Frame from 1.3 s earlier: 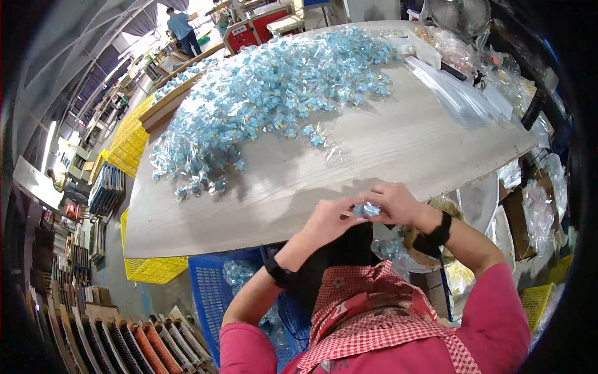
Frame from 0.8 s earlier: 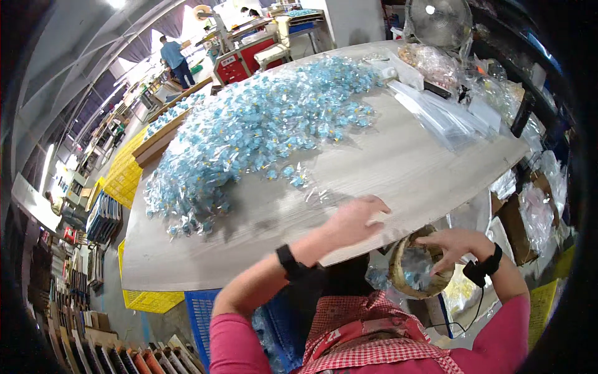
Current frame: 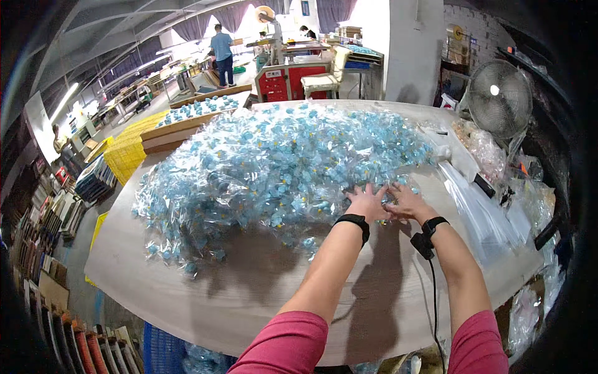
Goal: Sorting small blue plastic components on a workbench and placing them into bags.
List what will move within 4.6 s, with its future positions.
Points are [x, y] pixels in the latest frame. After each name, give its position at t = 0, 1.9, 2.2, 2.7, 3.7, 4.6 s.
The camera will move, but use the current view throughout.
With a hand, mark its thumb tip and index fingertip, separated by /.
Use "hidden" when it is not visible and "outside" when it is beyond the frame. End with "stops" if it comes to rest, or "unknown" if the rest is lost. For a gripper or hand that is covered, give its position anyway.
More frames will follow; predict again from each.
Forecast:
bunch of wrapped blue components: hidden [428, 258] [428, 258] [420, 251] [425, 364] hidden
bunch of wrapped blue components: hidden hidden [392, 281] [392, 281] [392, 281] [348, 302]
left hand: [392, 220]/[385, 187] [409, 298]/[420, 260] [364, 297]/[374, 258] [370, 304]/[375, 271] [341, 301]/[350, 270] [344, 319]/[332, 288]
right hand: [386, 208]/[388, 188] [427, 324]/[427, 313] outside/[412, 367] [428, 261]/[413, 246] [418, 369]/[419, 355] [351, 325]/[349, 295]

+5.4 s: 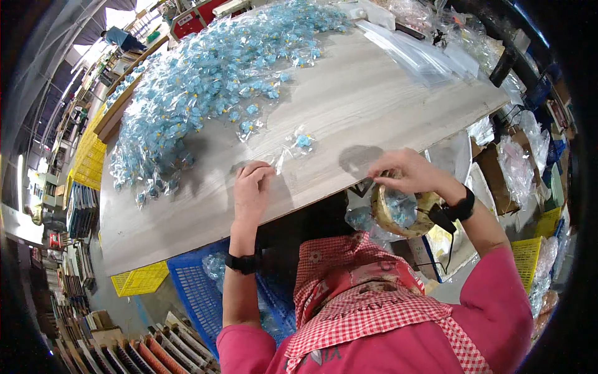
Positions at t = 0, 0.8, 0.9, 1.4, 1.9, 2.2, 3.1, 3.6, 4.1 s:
bunch of wrapped blue components: hidden hidden hidden hidden [369, 106] [381, 103] [360, 91] [377, 112] [403, 148]
left hand: [263, 180]/[269, 164] [286, 92]/[281, 54] [296, 89]/[286, 52] [318, 101]/[313, 72] [348, 115]/[334, 94] [376, 143]/[365, 108] [358, 122]/[345, 90] [361, 119]/[364, 91] [351, 121]/[351, 104]
right hand: [381, 187]/[366, 171] [325, 45]/[319, 35] [307, 45]/[300, 34] [321, 77]/[315, 62] [366, 96]/[356, 81] [395, 114]/[387, 97] [365, 107]/[361, 85] [377, 122]/[371, 101] [397, 157]/[395, 135]

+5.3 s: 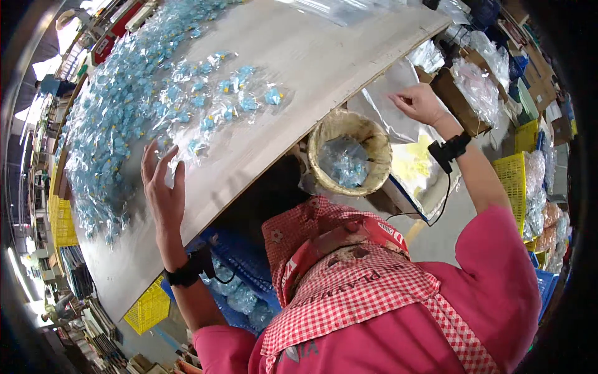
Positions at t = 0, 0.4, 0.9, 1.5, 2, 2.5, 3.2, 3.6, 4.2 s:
bunch of wrapped blue components: [272, 96] [272, 96] [296, 86] hidden hidden hidden hidden hidden hidden
bunch of wrapped blue components: hidden hidden [220, 109] [244, 123] [280, 124] hidden hidden hidden hidden
bunch of wrapped blue components: hidden hidden hidden hidden hidden hidden [245, 69] [314, 71] [268, 34]
bunch of wrapped blue components: hidden hidden hidden hidden hidden hidden [197, 95] [217, 110] [213, 115]
left hand: [177, 165]/[174, 150] [212, 125]/[184, 104] [235, 124]/[221, 109] [228, 164]/[206, 137] [233, 159]/[222, 152] [217, 129]/[208, 107] [227, 112]/[207, 84] [245, 127]/[224, 98] [243, 128]/[219, 107]
right hand: [392, 101]/[394, 100] [257, 115]/[227, 81] [286, 91]/[281, 83] [317, 147]/[287, 106] [277, 130]/[264, 118] [269, 94]/[253, 83] [247, 83]/[231, 72] [319, 75]/[307, 60] [255, 21]/[248, 21]

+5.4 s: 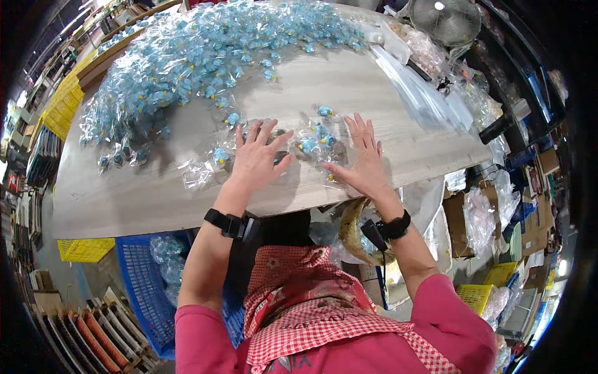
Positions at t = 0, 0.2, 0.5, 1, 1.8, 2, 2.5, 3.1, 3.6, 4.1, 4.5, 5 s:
bunch of wrapped blue components: [319, 137] [319, 137] [322, 135] [320, 140] [312, 146] [373, 174] hidden hidden hidden hidden hidden hidden
bunch of wrapped blue components: [277, 148] [279, 151] [278, 153] [278, 154] [287, 155] [286, 155] [286, 155] [378, 205] hidden hidden hidden hidden
bunch of wrapped blue components: hidden hidden hidden hidden hidden hidden hidden hidden hidden hidden [307, 111] [365, 125]
left hand: [288, 156]/[289, 133] [287, 156]/[289, 137] [288, 156]/[291, 139] [285, 156]/[288, 142] [281, 140]/[274, 112] [259, 150]/[249, 115] [276, 177]/[264, 145] [245, 94]/[243, 61] [245, 95]/[239, 53] [238, 97]/[239, 65] [270, 117]/[286, 82] [319, 131]/[323, 97]
right hand: [325, 168]/[346, 120] [302, 171]/[317, 117] [313, 120]/[318, 96] [316, 124]/[309, 107] [305, 155]/[306, 135] [360, 180]/[361, 165] [320, 182]/[325, 128] [361, 212]/[360, 202] [304, 84]/[293, 50] [250, 83]/[247, 61] [297, 108]/[296, 82] [374, 137]/[368, 112]

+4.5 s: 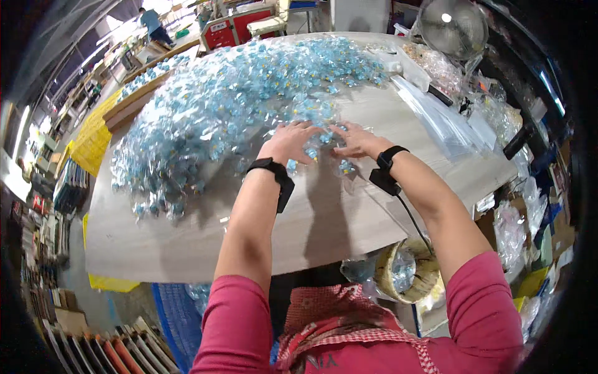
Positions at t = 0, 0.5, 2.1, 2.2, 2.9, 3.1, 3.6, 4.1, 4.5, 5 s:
bunch of wrapped blue components: [342, 154] [399, 166] [422, 206] [423, 214] hidden hidden hidden hidden hidden hidden
bunch of wrapped blue components: hidden hidden hidden hidden hidden hidden [402, 183] [401, 189] [401, 189] [408, 204]
left hand: [307, 164]/[320, 127] [357, 180]/[358, 143] [361, 206]/[358, 165] [358, 208]/[354, 169] [350, 202]/[338, 169] [364, 196]/[354, 161] [347, 202]/[345, 189] [348, 200]/[344, 191] [347, 204]/[342, 194] [358, 208]/[359, 190]
right hand: [333, 152]/[330, 125] [408, 178]/[401, 153] [419, 219]/[414, 198] [420, 227]/[414, 205] [355, 161]/[339, 133] [349, 161]/[338, 137] [407, 175]/[401, 151] [434, 157]/[428, 131] [380, 146]/[370, 124] [402, 205]/[398, 187]

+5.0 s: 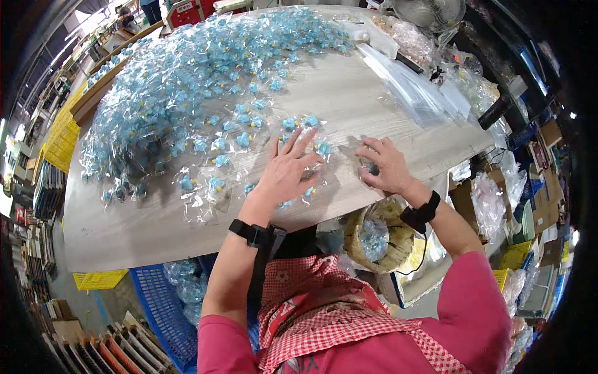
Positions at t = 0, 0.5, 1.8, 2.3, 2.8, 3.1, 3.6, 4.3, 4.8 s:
bunch of wrapped blue components: [370, 168] [374, 247] hidden hidden hidden hidden hidden hidden hidden
bunch of wrapped blue components: [306, 134] [306, 134] [402, 202] hidden hidden hidden hidden hidden hidden
left hand: [317, 176]/[317, 157] [287, 194]/[278, 162] [281, 170]/[275, 161] [291, 167]/[287, 157] [302, 181]/[297, 166] [301, 175]/[296, 159] [300, 171]/[294, 157] [301, 166]/[295, 155] [304, 165]/[297, 153]
right hand: [365, 171]/[358, 152] [376, 234]/[361, 211] [412, 170]/[384, 176] [327, 187]/[318, 174] [378, 101]/[377, 93] [369, 144]/[371, 137] [436, 171]/[438, 173] [401, 154]/[401, 135] [402, 152]/[402, 134]

